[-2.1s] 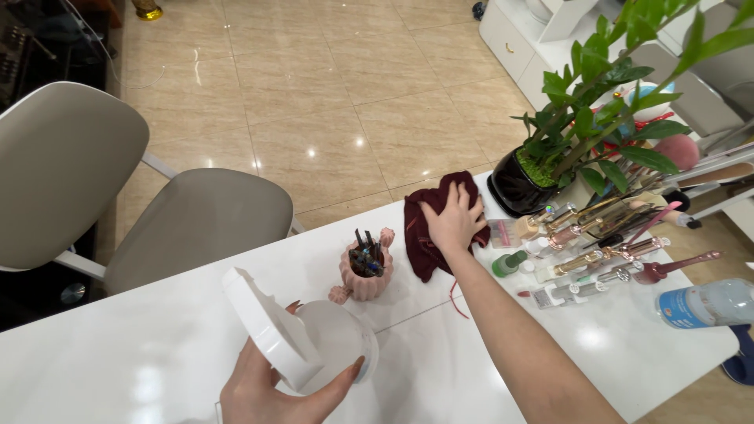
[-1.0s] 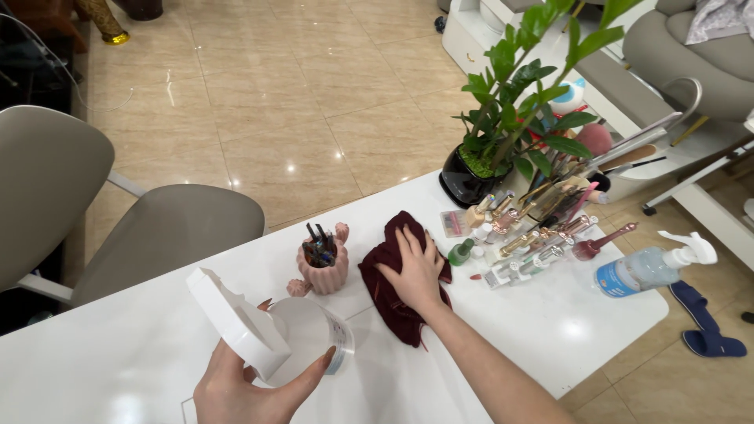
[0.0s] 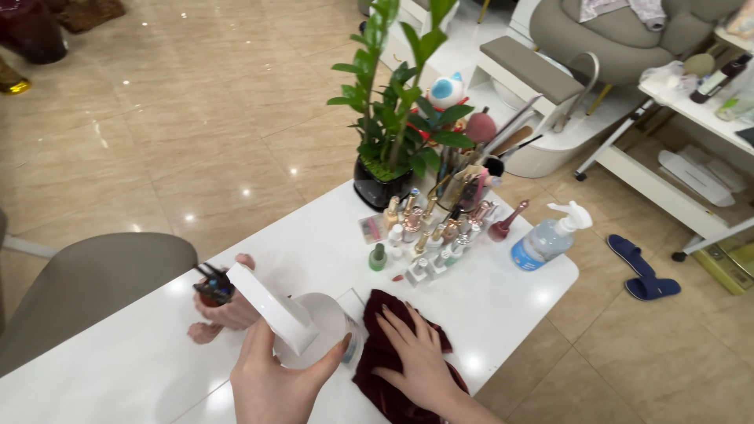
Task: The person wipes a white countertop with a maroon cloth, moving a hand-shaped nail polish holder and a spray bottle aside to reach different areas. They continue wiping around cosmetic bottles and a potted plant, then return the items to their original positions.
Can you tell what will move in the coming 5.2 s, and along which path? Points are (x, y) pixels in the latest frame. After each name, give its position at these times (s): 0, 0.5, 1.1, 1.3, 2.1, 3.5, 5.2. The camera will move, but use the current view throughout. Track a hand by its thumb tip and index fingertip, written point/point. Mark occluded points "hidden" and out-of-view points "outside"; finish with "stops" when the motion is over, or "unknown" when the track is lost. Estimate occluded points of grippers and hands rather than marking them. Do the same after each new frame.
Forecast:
maroon cloth: (404, 357) (484, 337) (487, 328) (480, 332) (479, 338) (435, 374) (459, 364)
translucent white spray bottle: (309, 326) (338, 287) (336, 249) (333, 236) (345, 210) (349, 218) (349, 218)
pink cactus-shaped pen holder: (226, 303) (226, 303) (226, 303) (226, 303) (226, 303) (226, 303) (282, 303)
left hand: (342, 340)/(292, 320) (371, 290)/(331, 300) (365, 244)/(324, 237) (363, 234)/(320, 219) (377, 214)/(318, 195) (296, 339)/(198, 338) (267, 312)/(281, 299)
right hand: (375, 370)/(377, 315) (457, 340)/(465, 294) (458, 331)/(473, 288) (452, 348)/(462, 300) (448, 350)/(459, 301) (402, 389)/(407, 332) (431, 369)/(439, 318)

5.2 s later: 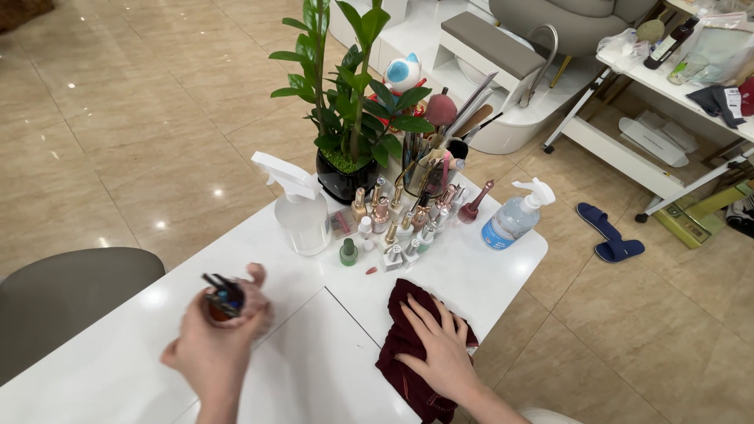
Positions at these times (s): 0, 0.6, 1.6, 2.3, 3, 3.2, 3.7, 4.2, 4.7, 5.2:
maroon cloth: (424, 347) (427, 345) (449, 332) (466, 303) (471, 307) (469, 304) (471, 299) (479, 284) (481, 279) (492, 295)
pink cactus-shaped pen holder: (234, 309) (309, 284) (299, 285) stops
left hand: (208, 322)/(224, 306) (334, 290)/(296, 265) (368, 343)/(349, 320) (389, 339)/(379, 309) (385, 337)/(376, 312) (383, 338)/(377, 317) (474, 284)/(474, 266) (547, 240)/(509, 202) (539, 228)/(508, 202) (547, 228)/(514, 196)
right hand: (397, 356)/(402, 305) (397, 355)/(404, 304) (422, 336)/(433, 290) (441, 303)/(452, 263) (445, 309)/(455, 269) (444, 302)/(456, 262) (457, 300)/(460, 263) (470, 283)/(463, 258) (469, 286)/(464, 259) (466, 296)/(465, 278)

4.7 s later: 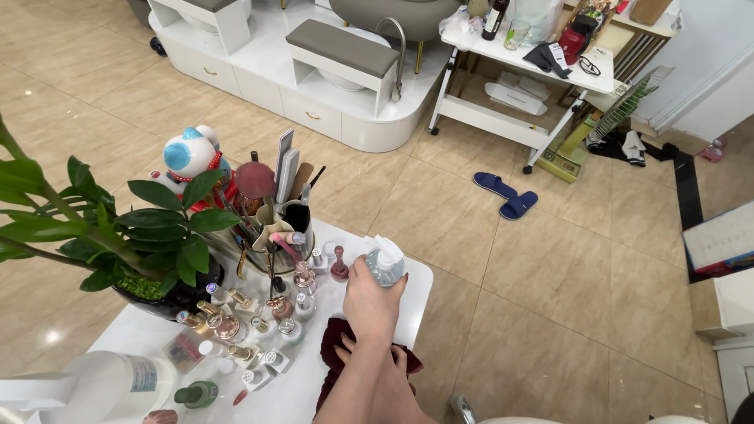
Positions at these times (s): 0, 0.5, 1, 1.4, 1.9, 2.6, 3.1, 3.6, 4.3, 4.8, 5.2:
maroon cloth: (359, 369) (381, 377) (391, 323) (394, 293) (389, 328) (389, 308) (390, 312) (404, 294) (396, 311) (393, 298) (392, 297)
clear spray bottle with blue label: (384, 266) (372, 295) (333, 369) (336, 372) (339, 380) (350, 388) stops
left hand: (406, 281)/(366, 261) (394, 309)/(351, 279) (358, 383)/(306, 348) (357, 390)/(309, 352) (361, 399)/(313, 359) (370, 410)/(323, 367) (374, 406)/(326, 365) (373, 407)/(326, 366) (376, 408)/(329, 368) (374, 406)/(327, 366) (373, 402)/(328, 362)
right hand: (346, 387)/(336, 349) (351, 393)/(349, 365) (371, 331)/(377, 286) (369, 292)/(373, 251) (372, 346)/(365, 301) (368, 315)/(368, 273) (368, 322)/(376, 281) (404, 275)/(414, 246) (380, 309)/(385, 274) (359, 301)/(374, 261) (368, 312)/(360, 276)

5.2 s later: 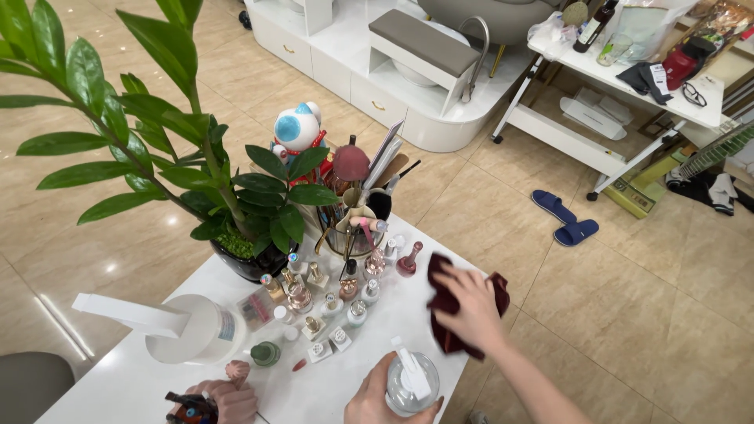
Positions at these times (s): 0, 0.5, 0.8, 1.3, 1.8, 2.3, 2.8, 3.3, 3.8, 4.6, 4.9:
maroon cloth: (465, 304) (458, 284) (465, 314) (462, 296) (453, 277) (460, 286) (469, 313) (464, 298) (464, 295) (428, 334) (428, 355)
clear spray bottle with blue label: (411, 382) (412, 379) (413, 380) (415, 384) (416, 381) (415, 377) (413, 377) (415, 381) (414, 386) (407, 403) (394, 411)
left hand: (439, 405)/(397, 355) (437, 402)/(395, 352) (438, 404)/(398, 352) (440, 404)/(400, 353) (441, 399)/(403, 355) (438, 398)/(399, 349) (437, 399)/(400, 349) (438, 400)/(401, 354) (436, 408)/(400, 359) (432, 417)/(391, 374) outside/(380, 378)
right hand: (437, 314)/(435, 277) (428, 284)/(427, 259) (437, 315)/(433, 289) (432, 295)/(430, 262) (427, 277)/(423, 247) (430, 282)/(425, 254) (440, 311)/(439, 276) (434, 298)/(435, 264) (434, 291)/(437, 260) (394, 341)/(393, 304) (394, 366)/(390, 329)

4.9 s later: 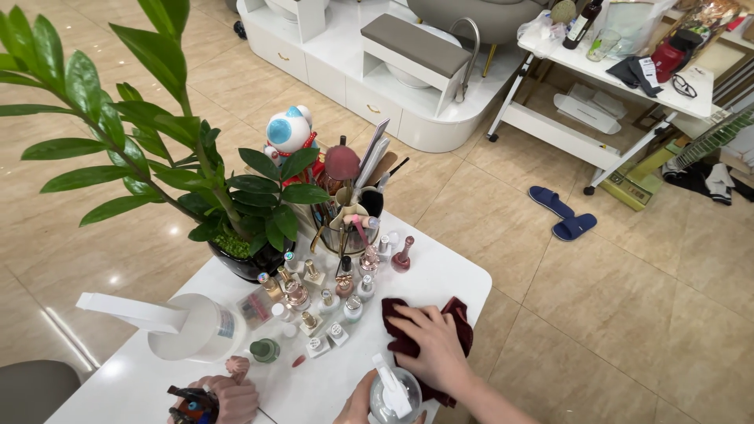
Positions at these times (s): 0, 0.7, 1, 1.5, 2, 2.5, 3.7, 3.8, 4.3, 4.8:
maroon cloth: (426, 343) (427, 347) (423, 340) (399, 410) (416, 398) (415, 400) outside outside outside outside
clear spray bottle with blue label: (395, 397) (376, 412) (366, 421) outside outside outside outside outside outside outside
left hand: (424, 413)/(380, 366) outside/(358, 384) outside/(348, 396) outside/(328, 420) outside outside outside outside outside outside
right hand: (393, 354)/(388, 319) (394, 348)/(390, 315) (392, 345)/(387, 311) outside/(357, 411) (383, 414)/(374, 373) outside outside outside outside outside

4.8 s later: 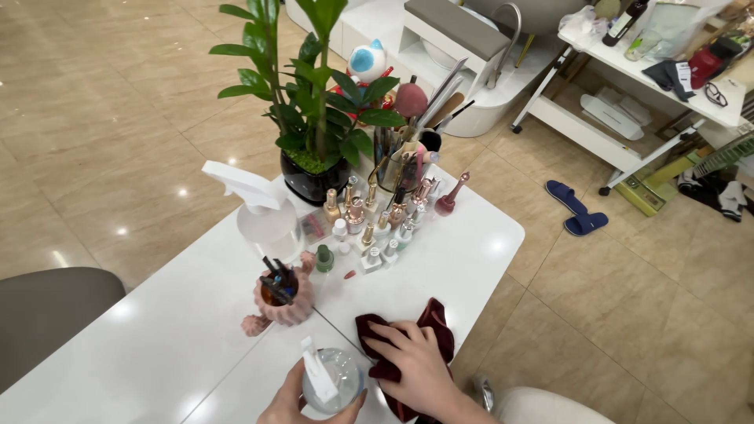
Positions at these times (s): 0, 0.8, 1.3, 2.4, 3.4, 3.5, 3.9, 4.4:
maroon cloth: (406, 353) (454, 325) (466, 287) (509, 225) (494, 206) (489, 203) (487, 193) (490, 199)
clear spray bottle with blue label: (331, 379) (379, 330) (403, 319) (447, 281) (466, 272) (464, 275) (460, 277) (460, 270)
left hand: (363, 393)/(313, 356) (412, 346)/(370, 312) (436, 333)/(392, 301) (470, 296)/(432, 261) (490, 283)/(452, 250) (481, 282)/(446, 254) (469, 282)/(443, 259) (481, 280)/(446, 250)
right hand: (382, 379)/(370, 339) (424, 346)/(412, 311) (442, 302)/(433, 270) (482, 208)/(485, 188) (465, 186)/(458, 173) (463, 185)/(455, 170) (458, 176)/(446, 165) (466, 185)/(456, 171)

